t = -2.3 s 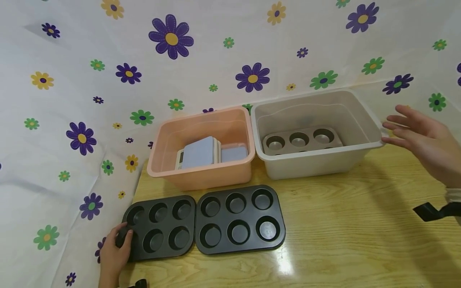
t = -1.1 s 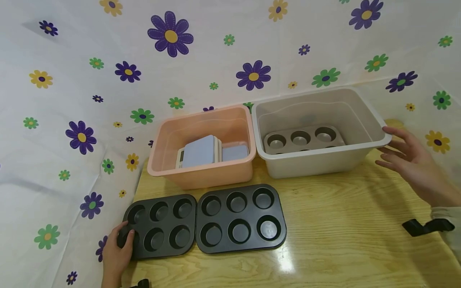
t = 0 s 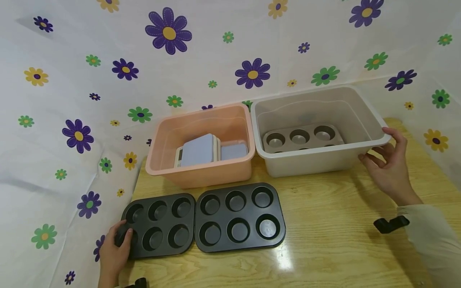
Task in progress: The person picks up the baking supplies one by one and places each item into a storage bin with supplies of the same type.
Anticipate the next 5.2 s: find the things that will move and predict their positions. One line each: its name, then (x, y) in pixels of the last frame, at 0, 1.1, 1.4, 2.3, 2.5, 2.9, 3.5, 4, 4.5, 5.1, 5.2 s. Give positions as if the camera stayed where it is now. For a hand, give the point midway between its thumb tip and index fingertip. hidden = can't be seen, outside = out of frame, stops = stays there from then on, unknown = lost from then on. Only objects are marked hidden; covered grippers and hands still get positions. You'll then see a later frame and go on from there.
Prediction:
black six-cup muffin tray: (157, 226) (152, 226) (152, 226) (144, 226) (142, 224) (150, 226) (172, 200) (188, 182) (216, 162) (232, 147) (237, 144)
left hand: (132, 223) (118, 218) (117, 219) (102, 228) (98, 231) (106, 228) (128, 201) (143, 186) (168, 166) (183, 151) (188, 148)

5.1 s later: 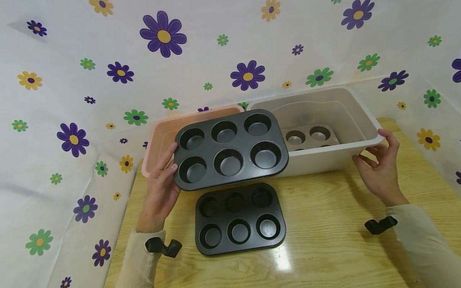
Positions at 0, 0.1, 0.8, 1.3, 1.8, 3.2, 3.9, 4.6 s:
black six-cup muffin tray: (228, 149) (233, 146) (263, 129) (276, 120) (292, 116) (310, 123) (309, 129) (298, 140)
left hand: (179, 153) (184, 150) (213, 131) (227, 121) (244, 115) (277, 110) (288, 118) (267, 124)

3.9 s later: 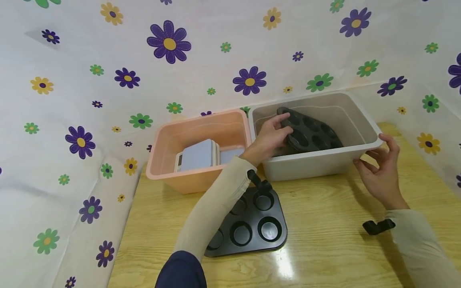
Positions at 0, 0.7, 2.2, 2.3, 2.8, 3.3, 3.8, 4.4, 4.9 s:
black six-cup muffin tray: (310, 133) (299, 143) stops
left hand: (288, 122) (268, 127) (243, 170) (243, 174) (239, 192) (233, 202) (222, 205) (209, 208) (204, 210)

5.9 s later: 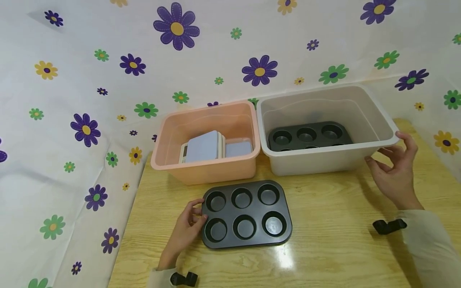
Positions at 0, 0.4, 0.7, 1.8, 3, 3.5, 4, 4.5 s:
black six-cup muffin tray: (245, 214) (246, 213) (246, 215) (246, 215) (240, 189) (248, 167) (257, 153) (272, 142)
left hand: (208, 207) (207, 204) (205, 205) (203, 207) (188, 185) (195, 166) (203, 153) (219, 139)

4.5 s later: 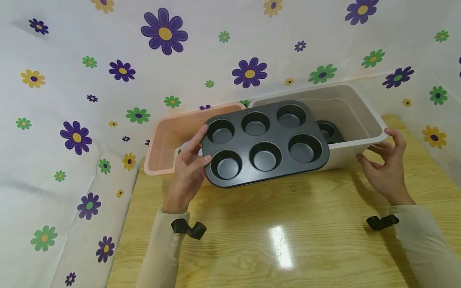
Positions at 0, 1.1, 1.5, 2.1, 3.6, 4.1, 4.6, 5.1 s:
black six-cup muffin tray: (263, 143) (290, 122) (298, 119) (304, 119) (314, 123) (301, 137) stops
left hand: (210, 142) (241, 117) (251, 111) (260, 109) (283, 109) (280, 112) (274, 114) (260, 119)

